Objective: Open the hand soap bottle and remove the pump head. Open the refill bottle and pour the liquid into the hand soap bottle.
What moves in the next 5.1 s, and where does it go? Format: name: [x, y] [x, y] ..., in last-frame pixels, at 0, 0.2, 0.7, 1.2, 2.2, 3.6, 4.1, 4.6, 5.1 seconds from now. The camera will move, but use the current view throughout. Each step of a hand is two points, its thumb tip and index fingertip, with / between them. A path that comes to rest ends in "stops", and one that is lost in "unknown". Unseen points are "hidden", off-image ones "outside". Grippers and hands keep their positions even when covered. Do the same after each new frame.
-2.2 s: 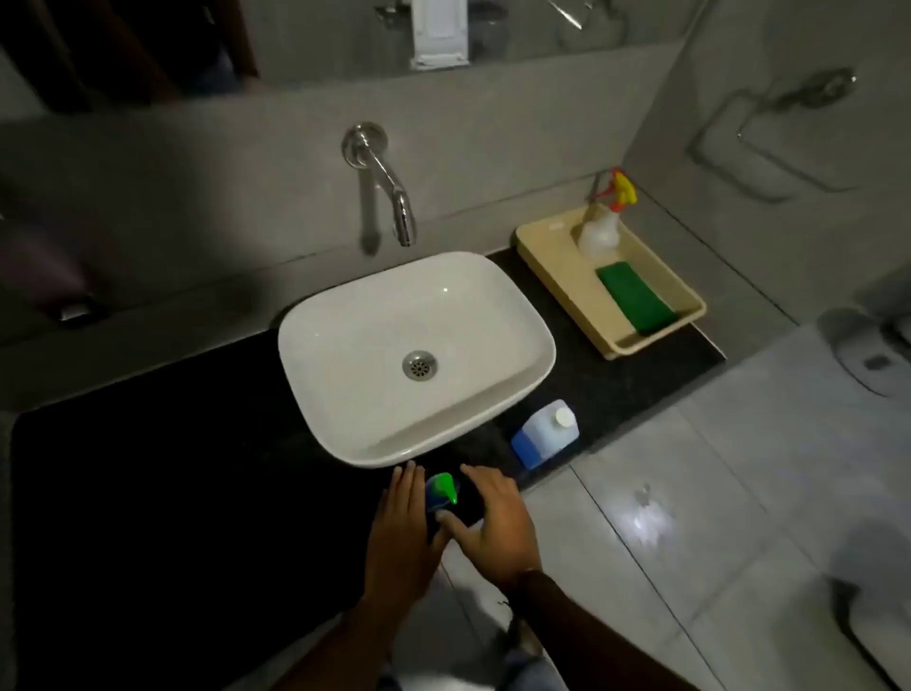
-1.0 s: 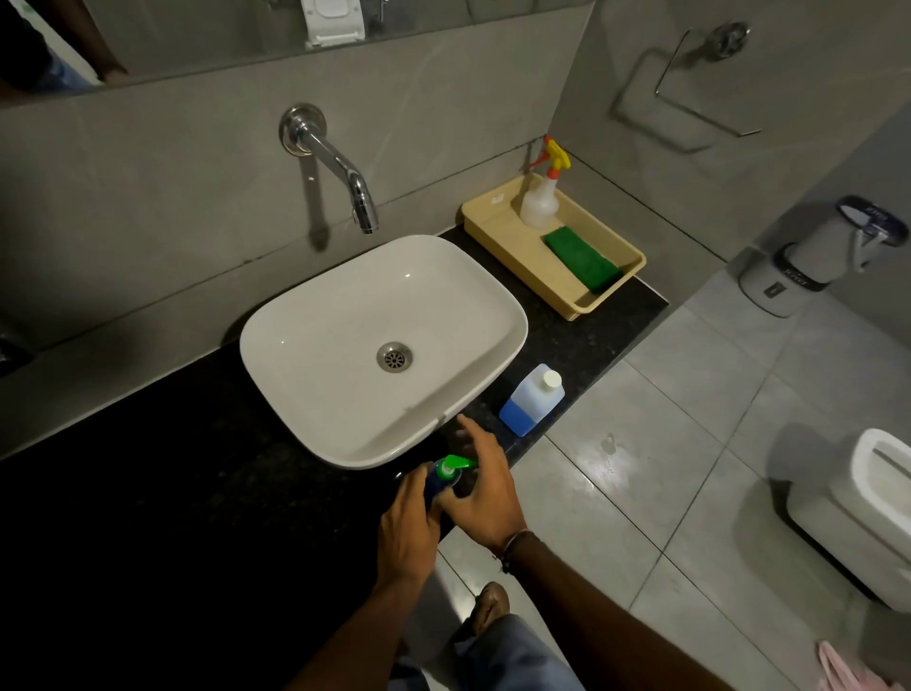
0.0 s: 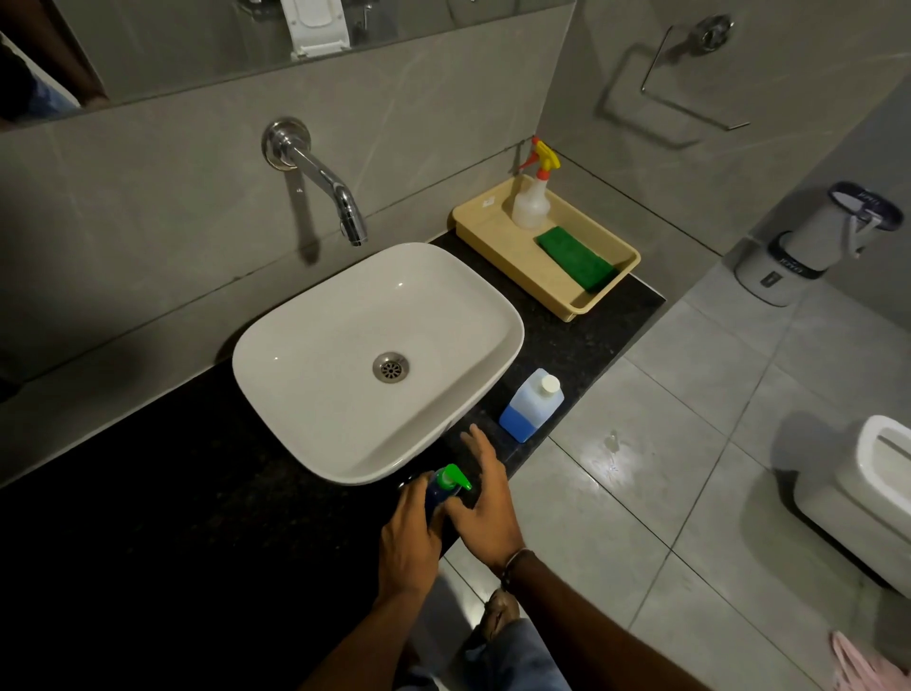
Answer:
green pump head: [451, 477] [452, 472] [449, 471] [481, 410] [462, 437] stops
left hand: [445, 510]/[431, 475] [443, 511]/[431, 474] [441, 512]/[434, 473] [446, 506]/[433, 477] [449, 498]/[432, 476] [549, 424]/[530, 377] [561, 414]/[530, 381] stops
right hand: [454, 503]/[470, 429] [449, 492]/[467, 435] [435, 492]/[454, 444] [475, 434]/[481, 410] [461, 439]/[464, 431] [539, 387]/[550, 377] [556, 392]/[544, 383] [547, 394]/[542, 359] [544, 387]/[538, 373]

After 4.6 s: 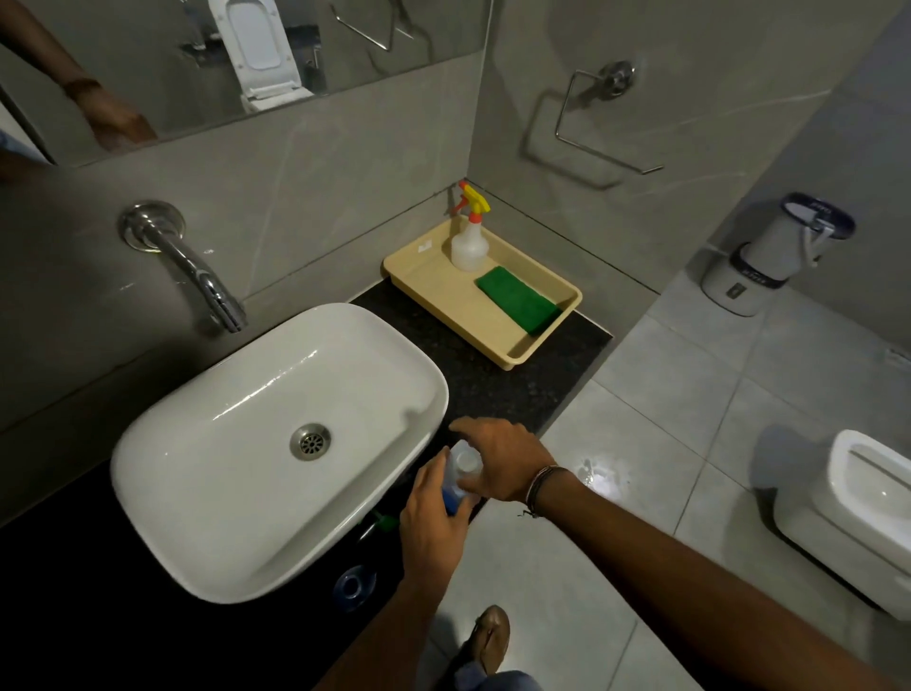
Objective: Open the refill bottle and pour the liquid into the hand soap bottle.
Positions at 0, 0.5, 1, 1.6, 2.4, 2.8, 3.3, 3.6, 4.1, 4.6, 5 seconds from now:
blue Dettol hand soap bottle: [353, 587] [353, 587] [353, 587] [353, 587] [353, 587] [353, 587] [347, 599] [343, 596] [103, 540] outside outside
translucent refill bottle: [460, 477] [456, 482] [455, 479] [462, 474] [461, 473] [461, 473] [456, 480] [457, 481] [247, 415] outside outside
small white bottle cap: [468, 460] [465, 459] [464, 455] [492, 427] [483, 442] [483, 442] [483, 442] [483, 442] [483, 442] hidden hidden
left hand: [473, 500]/[445, 451] [474, 498]/[444, 451] [475, 500]/[446, 452] [478, 492]/[443, 452] [484, 504]/[430, 443] [394, 615]/[339, 565] [364, 629]/[339, 580] [358, 621]/[339, 586] [135, 575]/[70, 533] unknown
right hand: [456, 480]/[455, 436] [456, 470]/[452, 452] [436, 455]/[467, 445] [490, 439]/[484, 417] [498, 459]/[489, 413] [447, 526]/[484, 445] [433, 500]/[470, 456] [436, 494]/[470, 455] [194, 471]/[225, 336] unknown

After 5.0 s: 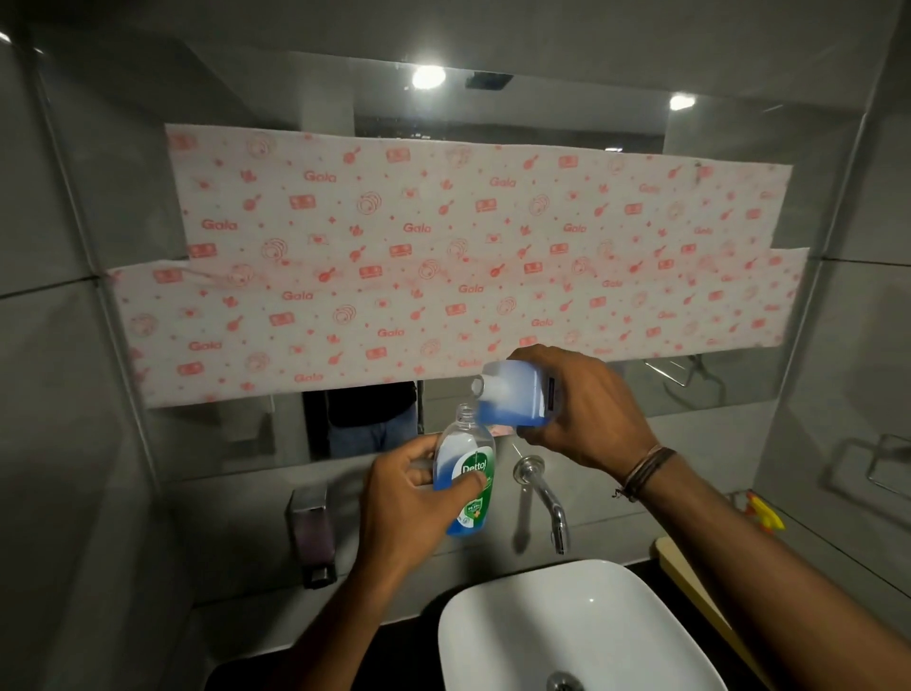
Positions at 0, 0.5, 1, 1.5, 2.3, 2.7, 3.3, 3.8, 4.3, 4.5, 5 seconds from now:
left hand: [484, 481]/[471, 451] [477, 480]/[455, 449] [472, 484]/[454, 456] [471, 484]/[453, 455] [475, 484]/[457, 454] [473, 484]/[455, 450] [471, 484]/[453, 451] stops
right hand: [518, 430]/[511, 364] [512, 418]/[505, 353] [509, 417]/[499, 351] [509, 413]/[499, 346] [517, 412]/[502, 348] stops

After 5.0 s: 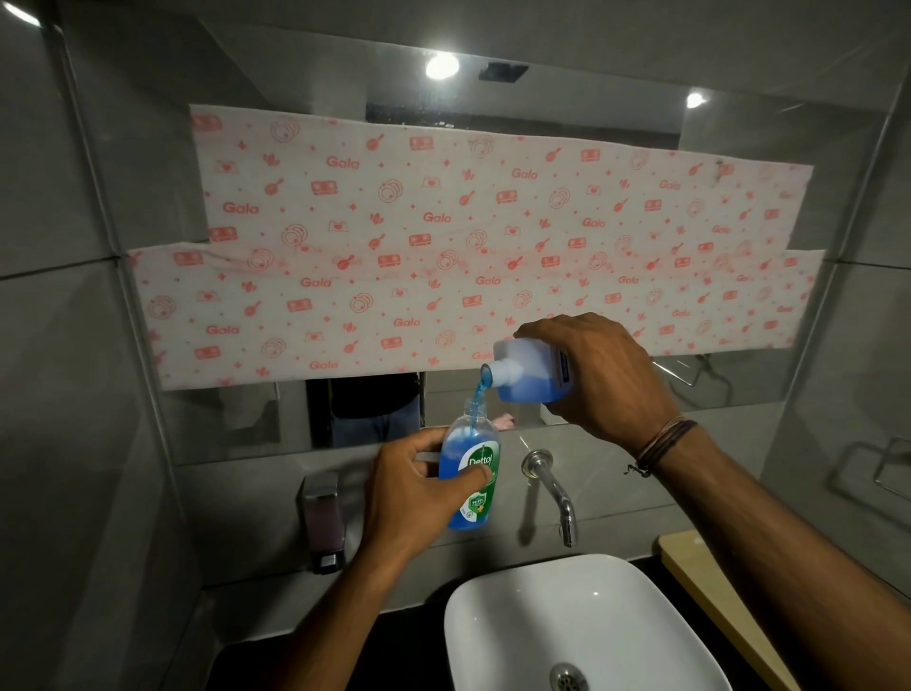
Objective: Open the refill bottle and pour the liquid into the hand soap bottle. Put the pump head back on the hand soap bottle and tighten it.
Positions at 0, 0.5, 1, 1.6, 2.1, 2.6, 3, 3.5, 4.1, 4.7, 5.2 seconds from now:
blue Dettol hand soap bottle: [470, 469] [471, 470] [472, 471] [473, 471] [506, 524] outside outside outside outside outside [605, 632]
green pump head: hidden hidden hidden hidden hidden outside outside outside outside outside [712, 466]
translucent refill bottle: [530, 370] [530, 372] [531, 371] [530, 377] [553, 449] outside outside outside outside stops
left hand: [487, 472]/[472, 438] [486, 473]/[468, 439] [489, 472]/[471, 439] [490, 475]/[471, 441] [524, 542]/[509, 495] outside outside outside outside outside [629, 669]/[607, 612]
right hand: [542, 398]/[524, 337] [540, 396]/[522, 334] [542, 398]/[527, 334] [540, 401]/[524, 337] [543, 496]/[556, 423] outside/[721, 661] outside outside outside outside [691, 478]/[692, 460]

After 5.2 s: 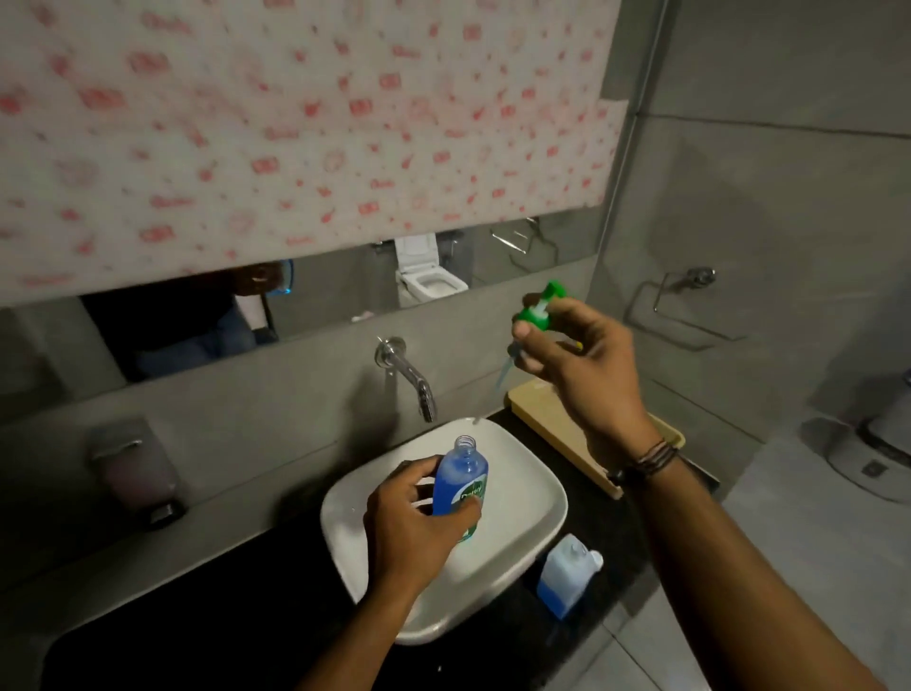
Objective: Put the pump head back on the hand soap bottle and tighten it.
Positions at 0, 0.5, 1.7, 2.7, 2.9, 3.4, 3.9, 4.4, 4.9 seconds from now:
blue Dettol hand soap bottle: [460, 489] [431, 473] [391, 477] [383, 464] [376, 464] [382, 462] [379, 462] [378, 461] [372, 469]
green pump head: [537, 313] [444, 352] [387, 399] [374, 395] [365, 393] [374, 389] [375, 390] [372, 392] [368, 400]
left hand: [482, 511]/[460, 471] [456, 481]/[432, 443] [416, 481]/[395, 445] [402, 473]/[378, 434] [399, 468]/[374, 432] [404, 466]/[381, 431] [400, 466]/[377, 431] stops
right hand: [521, 331]/[521, 313] [431, 375]/[430, 343] [392, 415]/[388, 388] [366, 425]/[377, 369] [377, 417]/[398, 365] [374, 409]/[393, 366] [369, 418]/[378, 360] [373, 419]/[394, 354] [380, 424]/[393, 356]

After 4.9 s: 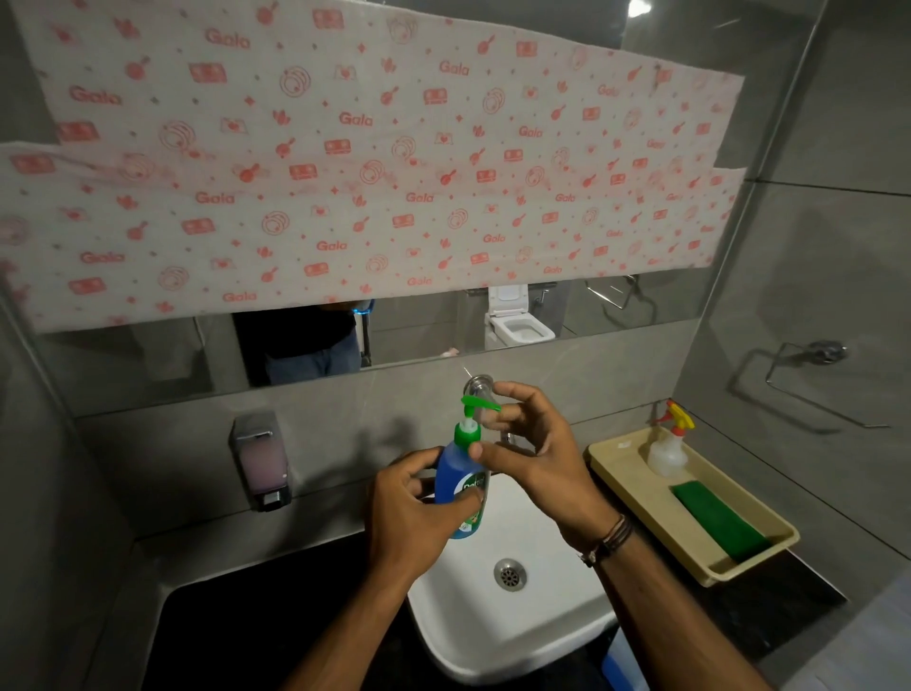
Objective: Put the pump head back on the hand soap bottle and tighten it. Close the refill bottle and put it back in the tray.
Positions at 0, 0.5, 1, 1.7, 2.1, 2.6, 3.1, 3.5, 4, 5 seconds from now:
blue Dettol hand soap bottle: [461, 489] [467, 493] [463, 500] [384, 658] [374, 668] stops
green pump head: [470, 425] [476, 424] [470, 436] [387, 633] [376, 649] [376, 648] [367, 648] stops
translucent refill bottle: [622, 665] [622, 665] [622, 665] [622, 665] [622, 665] [622, 665] [622, 665] [622, 665] [644, 649] [646, 661]
left hand: [482, 494]/[464, 455] [483, 501]/[468, 463] [479, 511]/[464, 473] [405, 670]/[386, 630] [385, 686]/[376, 655] outside/[371, 652] outside [667, 680]/[627, 613] [665, 674]/[633, 609] outside/[638, 633]
right hand: [474, 449]/[492, 390] [461, 449]/[481, 410] [480, 430]/[465, 395] [395, 672]/[386, 624] [381, 673]/[375, 638] [376, 667]/[378, 635] outside outside/[679, 668] [675, 631]/[666, 631] [660, 647]/[640, 621]

